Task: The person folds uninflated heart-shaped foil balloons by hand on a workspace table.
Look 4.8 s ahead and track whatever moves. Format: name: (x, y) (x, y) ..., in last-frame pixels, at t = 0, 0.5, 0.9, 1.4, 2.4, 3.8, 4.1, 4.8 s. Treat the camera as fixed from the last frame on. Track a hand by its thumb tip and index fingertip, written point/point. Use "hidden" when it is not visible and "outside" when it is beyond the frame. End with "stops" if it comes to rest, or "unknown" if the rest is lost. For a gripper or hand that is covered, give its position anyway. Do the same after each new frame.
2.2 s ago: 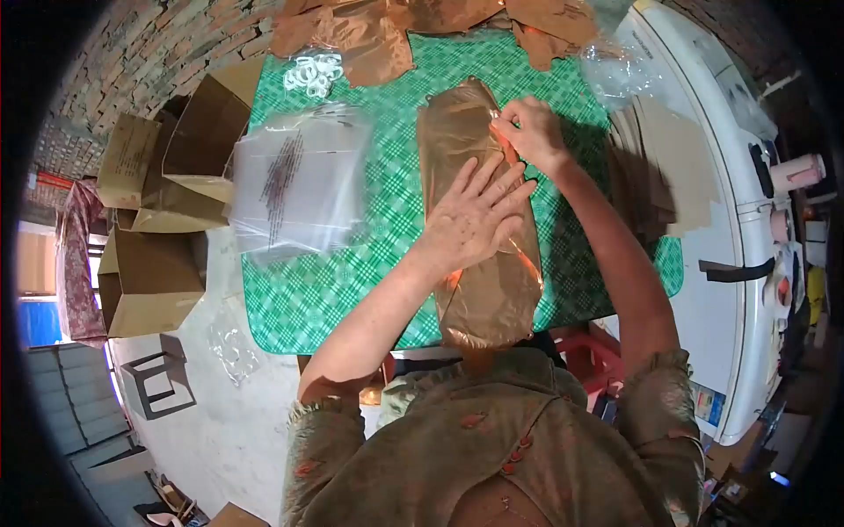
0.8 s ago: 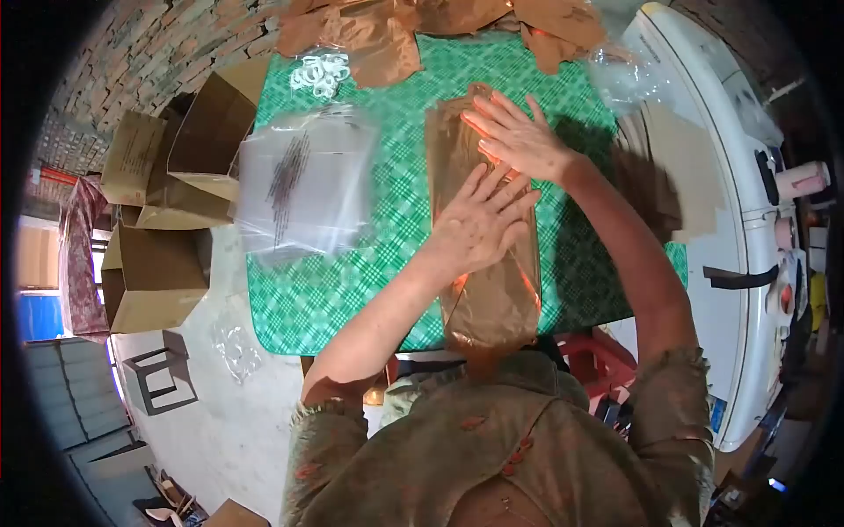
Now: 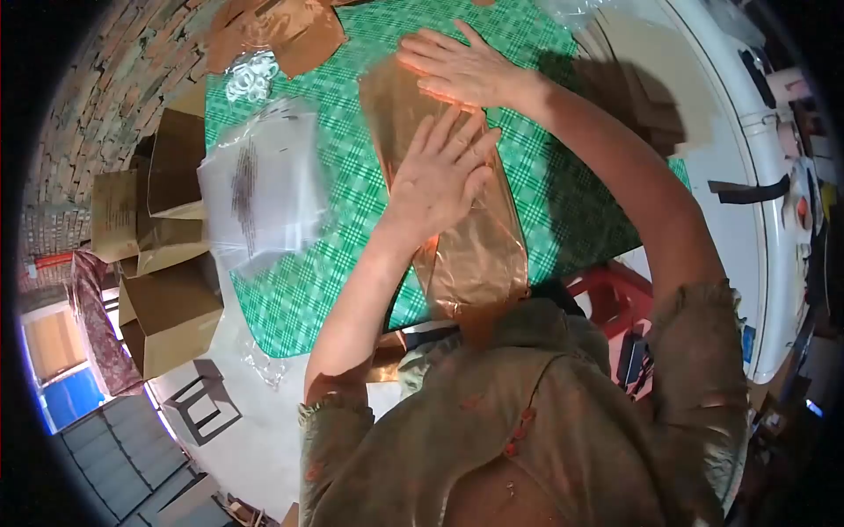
copper foil balloon: (446, 182) (446, 188) (446, 184) (445, 179) (448, 184) (448, 195) (445, 196) (449, 213)
left hand: (486, 172)/(495, 132) (497, 216)/(511, 171) (504, 278)/(519, 226) (467, 212)/(470, 164) (466, 209)/(468, 165) (462, 203)/(468, 161) (460, 201)/(466, 155) (402, 306)/(411, 252)
right hand: (426, 85)/(402, 56) (422, 81)/(402, 53) (420, 81)/(401, 51) (425, 79)/(402, 50) (406, 80)/(381, 49) (516, 296)/(492, 273) (511, 285)/(491, 272) (518, 300)/(499, 287)

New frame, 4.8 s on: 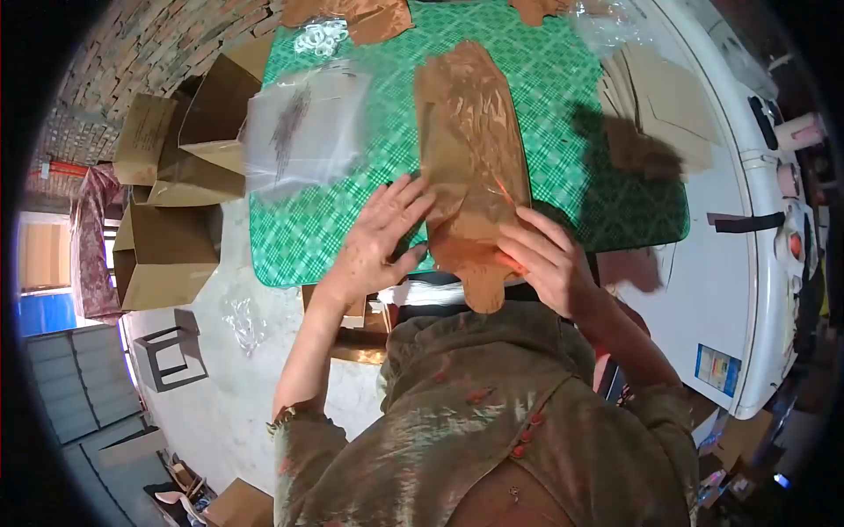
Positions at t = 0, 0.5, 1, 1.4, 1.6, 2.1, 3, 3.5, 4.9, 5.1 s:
copper foil balloon: (472, 169) (467, 205) (467, 204) (467, 203) (467, 204) (465, 199) (461, 122) (457, 127) (453, 132) (455, 133)
left hand: (410, 249)/(433, 193) (441, 265)/(460, 233) (443, 253)/(461, 223) (434, 243)/(455, 211) (427, 236)/(446, 212) (424, 234)/(444, 212) (422, 167)/(400, 128) (414, 180)/(399, 151) (415, 178)/(407, 182) (416, 180)/(407, 179)
right hand: (519, 264)/(505, 242) (528, 277)/(509, 253) (527, 240)/(511, 217) (523, 236)/(506, 218) (524, 232)/(505, 217) (514, 221)/(499, 209) (502, 155)/(499, 162) (500, 153)/(499, 163) stops

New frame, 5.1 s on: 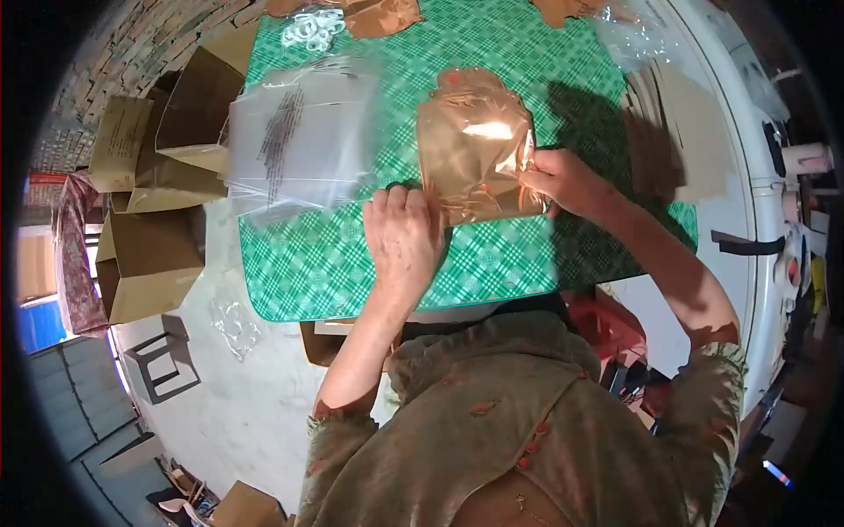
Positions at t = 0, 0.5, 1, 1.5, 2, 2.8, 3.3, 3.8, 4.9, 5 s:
copper foil balloon: (476, 152) (478, 149) (481, 145) (482, 148) (486, 149) (491, 145) (491, 142) (494, 137) (488, 149) (488, 150)
right hand: (518, 176)/(521, 184) (531, 210)/(548, 202) (534, 207)/(549, 205) (540, 204)/(548, 204) (539, 204)/(548, 207) (550, 190)/(546, 180) (540, 178)/(533, 150) (535, 186)/(527, 160) (543, 191)/(536, 179) (544, 201)/(536, 185)

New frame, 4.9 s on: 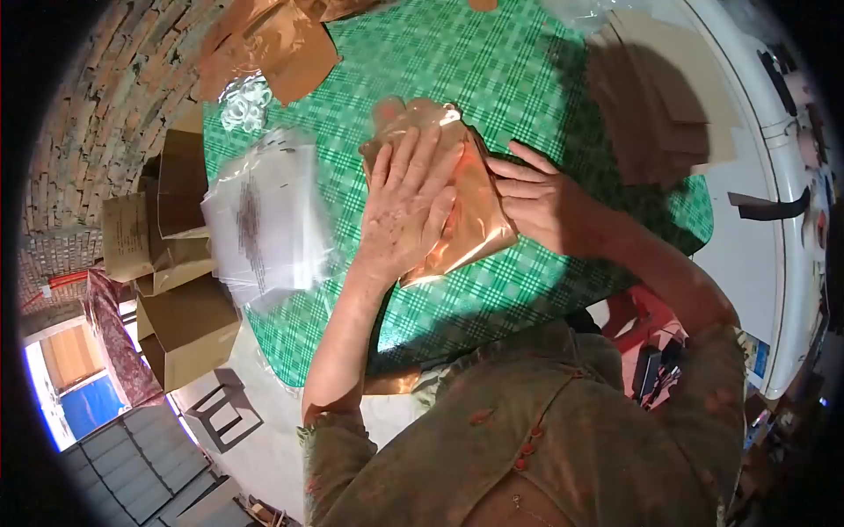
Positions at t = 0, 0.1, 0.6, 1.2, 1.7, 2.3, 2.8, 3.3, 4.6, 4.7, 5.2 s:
copper foil balloon: (438, 192) (439, 194) (438, 193) (438, 192) (429, 192) (428, 192) (420, 197) stops
left hand: (451, 190)/(455, 146) (453, 190)/(457, 146) (458, 191)/(461, 146) (461, 195)/(461, 146) (453, 192)/(460, 149) (458, 205)/(454, 146) (447, 198)/(437, 141) (373, 263)/(361, 243) (380, 260)/(371, 234) (380, 258)/(372, 232) (383, 269)/(379, 239)
right hand: (511, 220)/(501, 207) (514, 231)/(503, 214) (522, 255)/(512, 207) (515, 240)/(514, 222) (453, 283)/(469, 195) (405, 225)/(407, 143) (405, 198)/(421, 125) (405, 203)/(407, 143) (399, 221)/(387, 166) (399, 222)/(387, 166) (401, 218)/(392, 158)

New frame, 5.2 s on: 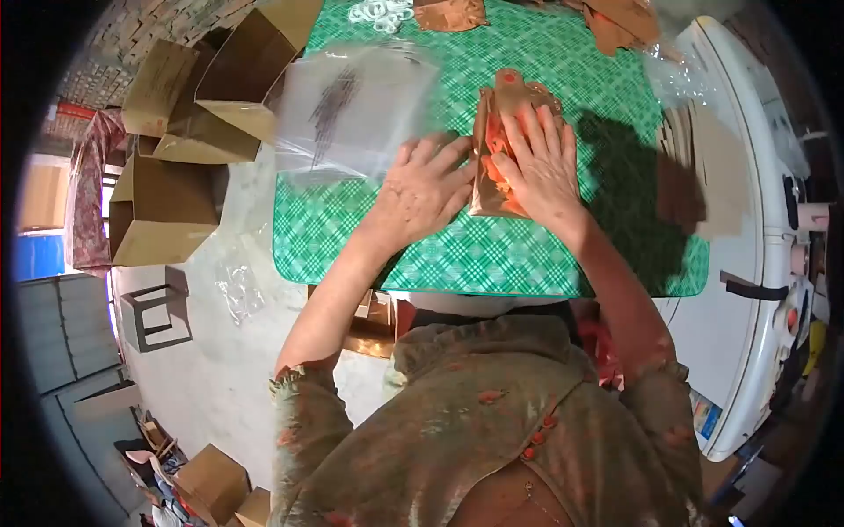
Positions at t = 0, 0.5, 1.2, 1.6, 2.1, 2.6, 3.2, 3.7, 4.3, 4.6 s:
left hand: (466, 188)/(476, 162) (474, 190)/(488, 160) (469, 198)/(486, 173) (469, 200)/(482, 179) (457, 213)/(474, 191) (458, 239)/(472, 203) (509, 251)/(515, 184) (536, 166)/(516, 111) (539, 176)/(523, 123) (546, 188)/(535, 145)
right hand: (494, 158)/(509, 111) (496, 160)/(504, 114) (496, 161)/(494, 120) (492, 169)/(485, 131) (491, 167)/(485, 132) (484, 172)/(482, 130) (488, 176)/(482, 131) (487, 180)/(497, 120) (524, 141)/(524, 102) (520, 143)/(500, 111)

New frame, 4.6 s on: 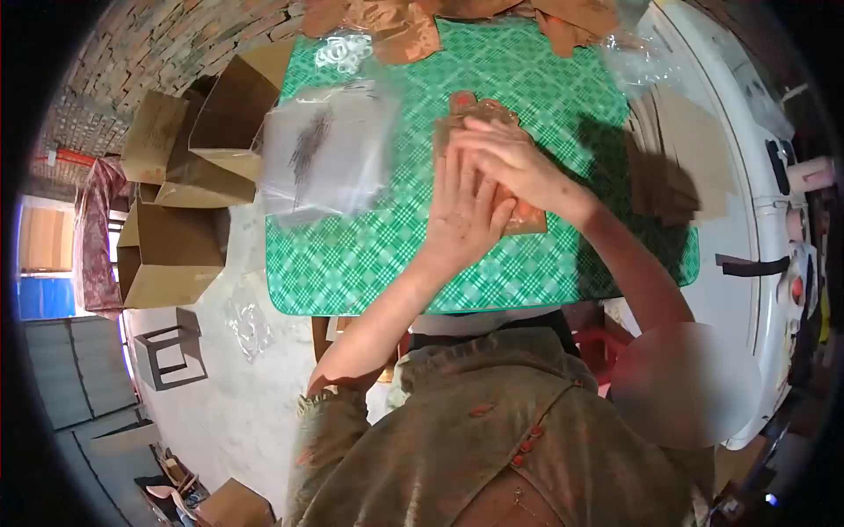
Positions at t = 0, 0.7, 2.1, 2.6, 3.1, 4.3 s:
copper foil balloon: (488, 169) (488, 170) (491, 165) (492, 164) (493, 235) (511, 220)
left hand: (511, 202)/(494, 161) (517, 208)/(504, 160) (517, 207)/(497, 151) (516, 196)/(492, 137) (445, 261)/(467, 225) (504, 213)/(514, 168)
right hand: (476, 162)/(453, 135) (498, 108)/(499, 86) (498, 138)/(505, 148) (510, 148)/(501, 156) (541, 247)/(514, 234) (563, 207)/(537, 193)

